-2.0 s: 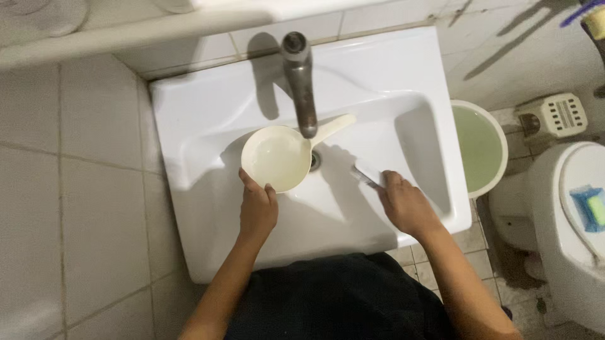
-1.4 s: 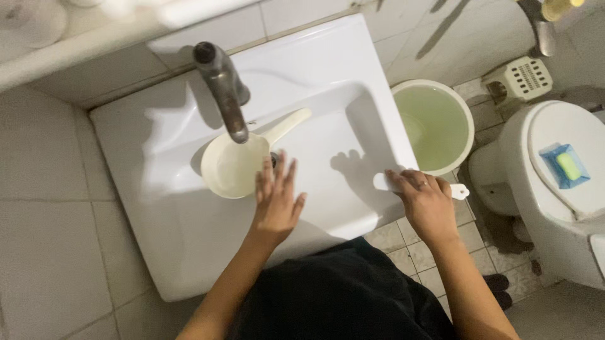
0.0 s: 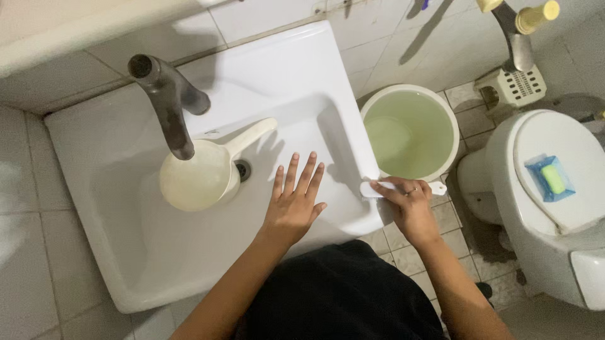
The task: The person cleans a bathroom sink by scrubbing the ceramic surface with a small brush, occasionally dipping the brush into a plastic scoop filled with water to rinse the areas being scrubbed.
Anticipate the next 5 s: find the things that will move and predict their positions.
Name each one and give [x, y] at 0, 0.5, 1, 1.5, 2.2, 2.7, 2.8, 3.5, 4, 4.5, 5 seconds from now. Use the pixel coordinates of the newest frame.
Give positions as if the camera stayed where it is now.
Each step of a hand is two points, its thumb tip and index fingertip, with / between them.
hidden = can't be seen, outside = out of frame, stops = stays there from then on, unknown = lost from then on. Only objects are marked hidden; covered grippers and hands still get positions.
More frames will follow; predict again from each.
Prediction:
small white scrub brush: [399, 189] [379, 123] [394, 151] [373, 96] [390, 135] [343, 163] [327, 168] [193, 178] [200, 168] [180, 177] [241, 194]
left hand: [326, 204]/[321, 164] [324, 193]/[318, 150] [325, 183]/[314, 143] [322, 177]/[309, 139] [308, 188]/[294, 152] [286, 203]/[273, 168] [279, 209]/[264, 174] [204, 220]/[179, 192] [193, 224]/[171, 194] [185, 213]/[165, 183] [201, 218]/[186, 182]
right hand: [386, 201]/[372, 186] [365, 133]/[352, 120] [383, 162]/[368, 149] [362, 108]/[345, 95] [378, 140]/[367, 129] [336, 169]/[336, 151] [319, 174]/[319, 155] [206, 180]/[189, 167] [207, 171]/[201, 162] [180, 187]/[191, 173] [236, 202]/[252, 184]

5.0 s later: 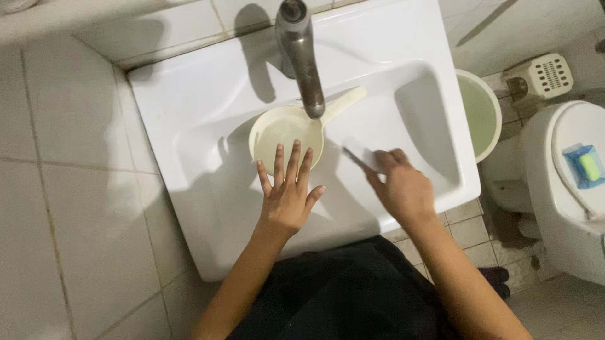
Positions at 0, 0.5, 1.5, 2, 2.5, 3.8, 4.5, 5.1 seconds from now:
small white scrub brush: [368, 162] [444, 187] [461, 186] [432, 186] [454, 177] [444, 185] [419, 199] [436, 178]
left hand: [325, 187]/[310, 149] [357, 199]/[346, 161] [389, 216]/[381, 177] [392, 220]/[382, 182] [388, 219]/[379, 181] [386, 217]/[375, 180] [386, 212]/[376, 176] [386, 211]/[376, 177]
right hand: [366, 170]/[377, 153] [440, 196]/[439, 179] [462, 194]/[459, 181] [448, 193]/[432, 174] [468, 187]/[455, 168] [463, 193]/[441, 173] [433, 200]/[412, 188] [447, 185]/[436, 173]

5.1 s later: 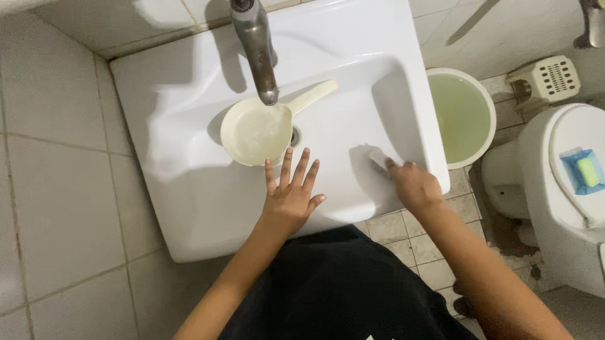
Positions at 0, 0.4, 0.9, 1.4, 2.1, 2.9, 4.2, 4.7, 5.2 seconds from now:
small white scrub brush: [389, 167] [362, 194] [375, 173] [349, 203] [353, 199] [367, 195] [414, 168] [376, 160] [394, 157]
left hand: [325, 196]/[316, 162] [324, 198]/[314, 163] [317, 201]/[305, 169] [312, 204]/[299, 171] [326, 205]/[317, 171] [332, 208]/[328, 175] [328, 199]/[323, 166] [321, 190]/[311, 157] [309, 185]/[297, 152]
right hand: [397, 174]/[390, 163] [383, 194]/[358, 180] [395, 183]/[370, 167] [362, 204]/[338, 194] [376, 213]/[354, 189] [377, 197]/[366, 185] [422, 175]/[420, 160] [385, 168]/[379, 150] [400, 173]/[400, 152]

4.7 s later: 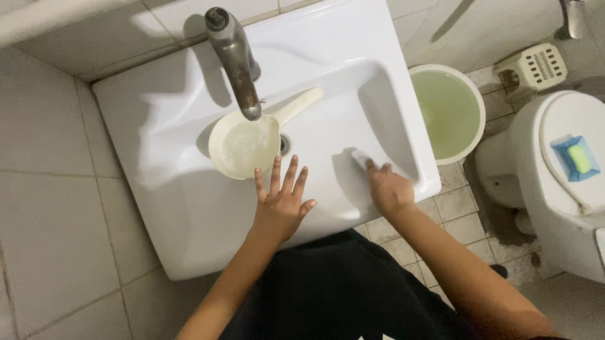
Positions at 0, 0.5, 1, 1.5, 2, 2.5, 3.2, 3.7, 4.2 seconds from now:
small white scrub brush: [370, 166] [388, 163] [379, 146] [395, 159] [383, 133] [377, 111] [373, 99] [370, 76] [366, 82]
left hand: [316, 202]/[304, 169] [304, 197]/[290, 164] [298, 193]/[284, 162] [297, 185]/[284, 154] [297, 182]/[285, 150] [298, 179]/[287, 147] [299, 177]/[288, 146] [301, 174]/[291, 144] [301, 170]/[294, 149]
right hand: [379, 174]/[373, 156] [394, 178]/[393, 157] [383, 161]/[383, 139] [405, 168]/[402, 161] [388, 141]/[391, 138] [379, 121]/[384, 120] [376, 112]/[379, 114] [378, 82]/[382, 86] [377, 89]/[377, 92]

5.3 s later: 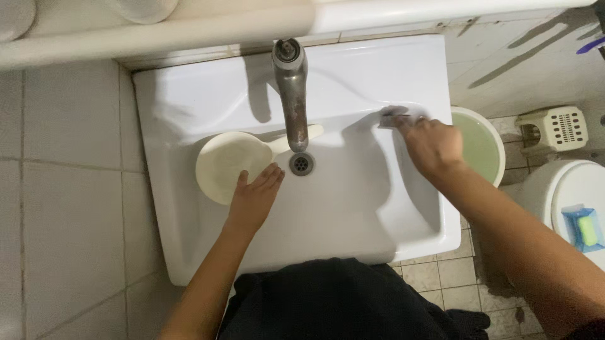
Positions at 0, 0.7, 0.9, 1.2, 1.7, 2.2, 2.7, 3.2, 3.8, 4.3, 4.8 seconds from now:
small white scrub brush: [402, 122] [405, 120] [374, 123] [343, 126] [400, 119] [340, 141] [252, 175] [251, 168] [263, 163] [404, 129] [346, 132]
left hand: [270, 188]/[280, 172] [293, 197]/[296, 181] [291, 203]/[293, 182] [293, 201]/[296, 180] [294, 204]/[298, 183] [286, 204]/[284, 176] [222, 195]/[205, 174] [227, 200]/[209, 180] [246, 192]/[230, 166] [296, 192]/[285, 163] [303, 197]/[294, 172]
right hand: [424, 133]/[400, 114] [411, 128]/[432, 121] [381, 129]/[396, 131] [349, 131]/[356, 133] [404, 124]/[423, 133] [349, 142]/[367, 146] [257, 171]/[268, 190] [254, 173]/[261, 173] [286, 175]/[288, 165] [418, 142]/[429, 144] [370, 135]/[377, 140]

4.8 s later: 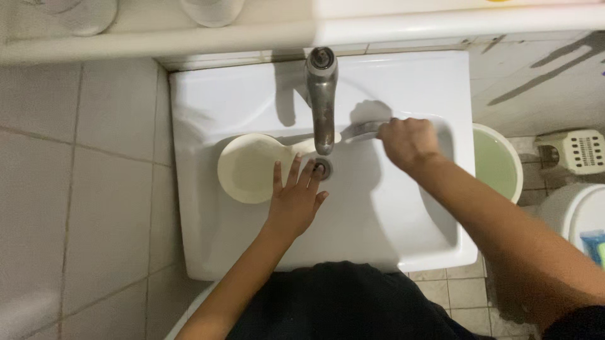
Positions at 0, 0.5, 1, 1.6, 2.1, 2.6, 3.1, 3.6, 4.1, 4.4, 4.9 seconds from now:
small white scrub brush: [370, 133] [419, 138] [396, 145] [366, 148] [403, 150] [348, 151] [368, 158] [406, 159] [348, 170] [374, 169] [370, 189]
left hand: [326, 194]/[318, 169] [329, 195]/[321, 171] [327, 194]/[320, 168] [325, 194]/[319, 169] [327, 192]/[319, 168] [314, 194]/[309, 170] [306, 198]/[302, 173] [296, 196]/[296, 171] [294, 200]/[291, 171] [288, 200]/[285, 171] [287, 208]/[282, 175]
right hand: [394, 136]/[399, 142] [430, 143]/[435, 150] [412, 152]/[415, 158] [374, 159]/[375, 161] [411, 154]/[414, 162] [356, 159]/[354, 159] [372, 167]/[381, 148] [401, 174]/[399, 142] [362, 181]/[347, 154] [384, 182]/[377, 153] [384, 207]/[376, 174]

